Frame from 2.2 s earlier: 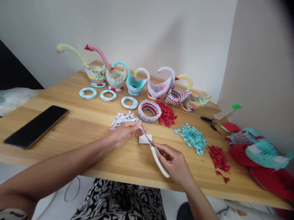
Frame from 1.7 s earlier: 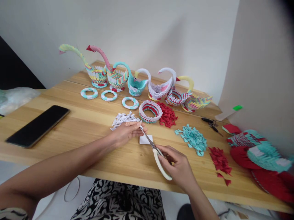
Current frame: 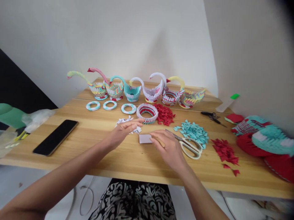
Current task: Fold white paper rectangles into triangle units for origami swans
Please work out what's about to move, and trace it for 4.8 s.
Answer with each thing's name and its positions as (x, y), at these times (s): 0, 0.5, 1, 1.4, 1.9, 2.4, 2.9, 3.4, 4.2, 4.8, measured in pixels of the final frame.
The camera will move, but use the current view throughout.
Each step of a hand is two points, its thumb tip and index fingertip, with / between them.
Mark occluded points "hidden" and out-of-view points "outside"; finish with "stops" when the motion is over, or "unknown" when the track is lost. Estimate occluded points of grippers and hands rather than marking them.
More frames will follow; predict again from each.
folded white paper triangle unit: (133, 127) (142, 143) (141, 138) hidden hidden hidden hidden hidden hidden hidden
white paper rectangle: (145, 139) (145, 139) (145, 139) (145, 139) (145, 139) (145, 139) (145, 139) (146, 140) (146, 140) (144, 130)
left hand: (138, 125)/(144, 127) (140, 142)/(149, 143) (139, 137)/(141, 138) (141, 131)/(141, 134) (130, 119)/(130, 121) (130, 119)/(128, 121) (132, 121)/(131, 124) (143, 141)/(143, 139) (144, 143)/(144, 139) (138, 127)/(138, 130)
right hand: (153, 138)/(149, 135) (145, 142)/(142, 143) (146, 139)/(142, 139) (145, 132)/(143, 134) (144, 135)/(142, 132) (146, 142)/(142, 135) (145, 143)/(141, 135) (146, 145)/(143, 137) (146, 138)/(144, 139) (149, 129)/(148, 130)

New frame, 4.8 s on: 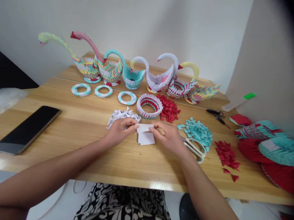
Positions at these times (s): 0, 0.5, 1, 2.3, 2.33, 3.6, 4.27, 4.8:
white paper rectangle: (145, 128) (142, 128) (140, 129) (141, 130) (141, 130) (139, 130) (145, 129) (143, 123)
left hand: (139, 126)/(138, 129) (140, 128)/(139, 131) (141, 130)/(138, 133) (141, 131)/(138, 137) (141, 131)/(139, 137) (140, 131)/(139, 134) (138, 129)/(138, 132) (138, 122)/(136, 125)
right hand: (151, 129)/(149, 129) (149, 130)/(146, 123) (149, 131)/(145, 129) (148, 128)/(145, 127) (148, 128)/(145, 127) (145, 131)/(144, 133) (146, 130)/(144, 130) (147, 128)/(148, 131)

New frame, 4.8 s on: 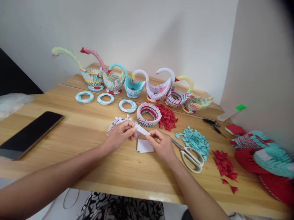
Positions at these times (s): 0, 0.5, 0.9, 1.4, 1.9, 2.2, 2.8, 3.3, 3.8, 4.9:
white paper rectangle: (142, 130) (138, 133) (140, 136) (142, 137) (141, 136) (142, 138) (142, 140) (143, 139) (142, 139) (141, 142)
left hand: (138, 129)/(136, 133) (140, 132)/(135, 139) (139, 137)/(135, 144) (139, 139)/(135, 145) (139, 139)/(137, 144) (137, 141)/(138, 144) (138, 142)/(138, 147) (142, 142)/(140, 144) (139, 142)/(138, 145) (142, 143)/(134, 150)
right hand: (147, 136)/(147, 139) (149, 135)/(146, 130) (146, 139)/(143, 140) (144, 139)/(144, 141) (145, 139)/(143, 141) (144, 139)/(144, 142) (143, 140)/(144, 140) (144, 138)/(144, 137) (143, 140)/(143, 138) (143, 140)/(143, 144)

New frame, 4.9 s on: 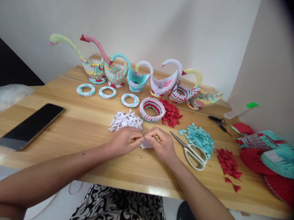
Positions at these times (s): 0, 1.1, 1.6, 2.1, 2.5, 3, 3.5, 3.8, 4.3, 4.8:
white paper rectangle: (144, 137) (144, 137) (146, 133) (143, 130) (142, 131) (143, 129) (145, 130) (145, 130) (143, 130) (146, 129)
left hand: (145, 139)/(137, 146) (145, 133)/(144, 137) (147, 136)/(143, 134) (144, 130)/(144, 126) (142, 132)/(139, 137) (140, 131)/(141, 137) (141, 133)/(142, 138) (141, 133)/(142, 138) (144, 134)/(142, 135) (143, 131)/(140, 134)
right hand: (146, 136)/(146, 140) (148, 134)/(146, 135) (150, 133)/(146, 128) (149, 135)/(144, 136) (149, 135)/(143, 138) (148, 132)/(147, 134) (148, 131)/(150, 134) (148, 131)/(150, 133) (147, 132)/(149, 131) (144, 135)/(145, 125)

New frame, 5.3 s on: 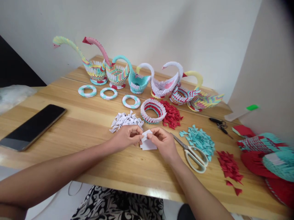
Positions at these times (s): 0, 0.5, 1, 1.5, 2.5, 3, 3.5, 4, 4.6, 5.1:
right hand: (148, 134)/(148, 135) (148, 134)/(147, 134) (149, 137)/(143, 139) (149, 136)/(143, 133) (148, 135)/(147, 139) (151, 133)/(148, 135) (147, 135)/(148, 138) (147, 135)/(147, 138) (146, 134)/(148, 136) (147, 135)/(149, 130)

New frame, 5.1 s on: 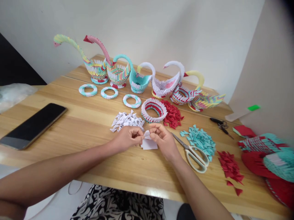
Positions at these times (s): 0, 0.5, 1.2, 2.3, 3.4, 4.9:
left hand: (144, 139)/(141, 142) (143, 141)/(143, 144) (148, 132)/(143, 138) (148, 134)/(143, 140) (147, 133)/(141, 139) (145, 137)/(143, 142)
right hand: (148, 134)/(150, 130) (150, 131)/(150, 140) (151, 135)/(145, 132) (149, 134)/(147, 135) (150, 136)/(145, 136) (147, 135)/(145, 130)

